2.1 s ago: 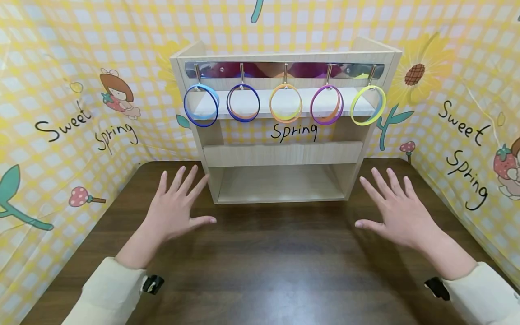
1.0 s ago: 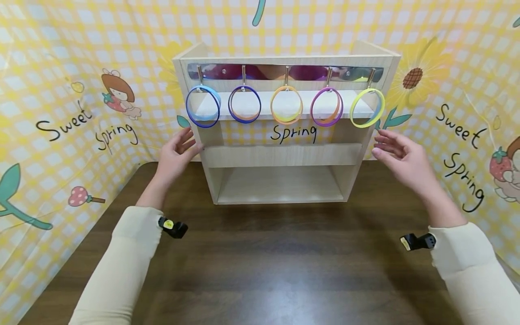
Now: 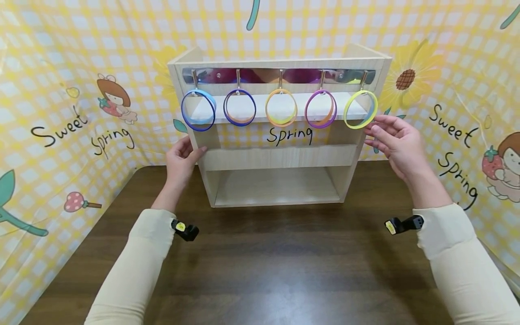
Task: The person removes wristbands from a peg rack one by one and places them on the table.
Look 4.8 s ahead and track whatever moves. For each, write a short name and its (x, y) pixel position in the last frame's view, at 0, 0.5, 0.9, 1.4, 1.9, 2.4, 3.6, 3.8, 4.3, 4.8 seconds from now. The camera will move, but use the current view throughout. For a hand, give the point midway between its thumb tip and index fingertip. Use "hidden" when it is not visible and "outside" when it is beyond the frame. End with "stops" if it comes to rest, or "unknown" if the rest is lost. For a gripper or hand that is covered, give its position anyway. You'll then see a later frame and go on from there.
yellow wristband: (361, 109) (357, 110) (357, 110) (361, 110) (366, 106) (372, 102) (298, 176) (288, 187) (265, 213) (250, 230)
right hand: (361, 124) (356, 121) (355, 121) (360, 119) (368, 112) (376, 106) (304, 172) (293, 182) (267, 207) (252, 221)

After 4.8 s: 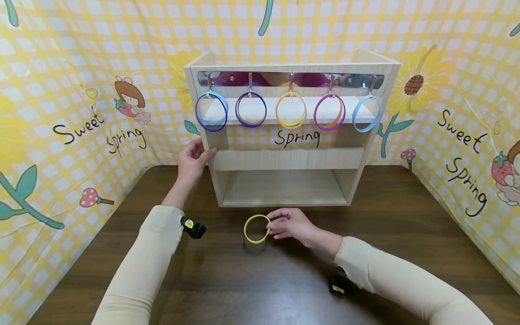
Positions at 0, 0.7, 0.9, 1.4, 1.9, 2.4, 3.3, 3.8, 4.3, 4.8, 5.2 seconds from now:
yellow wristband: (258, 229) (248, 227) stops
right hand: (259, 221) (249, 220) (249, 220) (248, 219) (249, 220) (249, 221) (263, 209) (291, 186) (321, 165) (349, 146) (362, 134)

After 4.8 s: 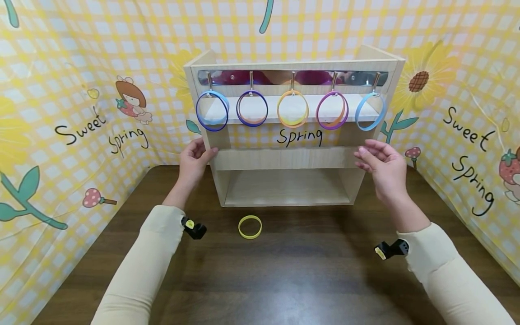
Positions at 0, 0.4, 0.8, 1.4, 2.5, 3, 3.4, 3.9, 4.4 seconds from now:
light blue wristband: (371, 111) (371, 111) (371, 111) (371, 112) (376, 109) (381, 104) (375, 111) (346, 139) (323, 165)
right hand: (352, 145) (365, 132) (366, 123) (365, 120) (377, 111) (384, 107) (377, 112) (350, 134) (327, 159)

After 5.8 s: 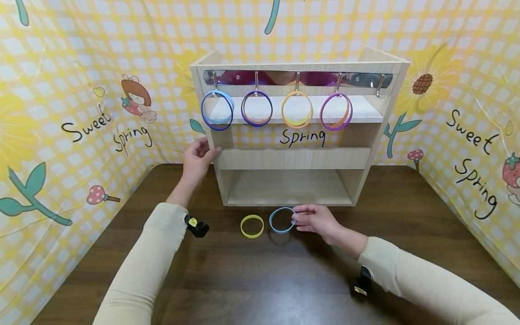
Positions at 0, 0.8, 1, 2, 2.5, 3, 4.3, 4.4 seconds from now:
right hand: (284, 213) (279, 218) (279, 218) (279, 218) (280, 219) (283, 212) (330, 140) (333, 136)

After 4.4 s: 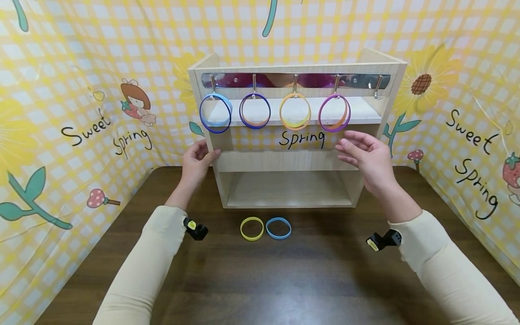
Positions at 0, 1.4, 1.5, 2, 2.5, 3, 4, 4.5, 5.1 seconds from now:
purple wristband: (334, 113) (336, 113) (337, 112) (342, 107) (336, 125) (327, 157) (308, 209) (307, 221) (306, 227)
right hand: (331, 137) (336, 118) (338, 117) (343, 112) (341, 126) (331, 154) (310, 205) (309, 217) (308, 222)

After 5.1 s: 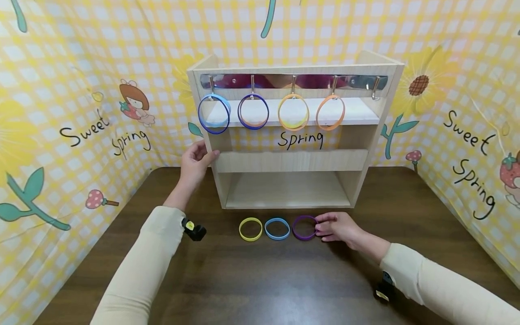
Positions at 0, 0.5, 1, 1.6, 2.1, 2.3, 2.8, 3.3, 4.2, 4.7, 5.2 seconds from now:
orange wristband: (331, 112) (331, 112) (331, 112) (331, 112) (331, 112) (331, 112) (331, 112) (331, 112) (332, 113) (336, 108) (341, 131)
right hand: (306, 223) (304, 223) (306, 223) (311, 205) (323, 164) (328, 149) (333, 126) (327, 122) (332, 119) (338, 115) (344, 133)

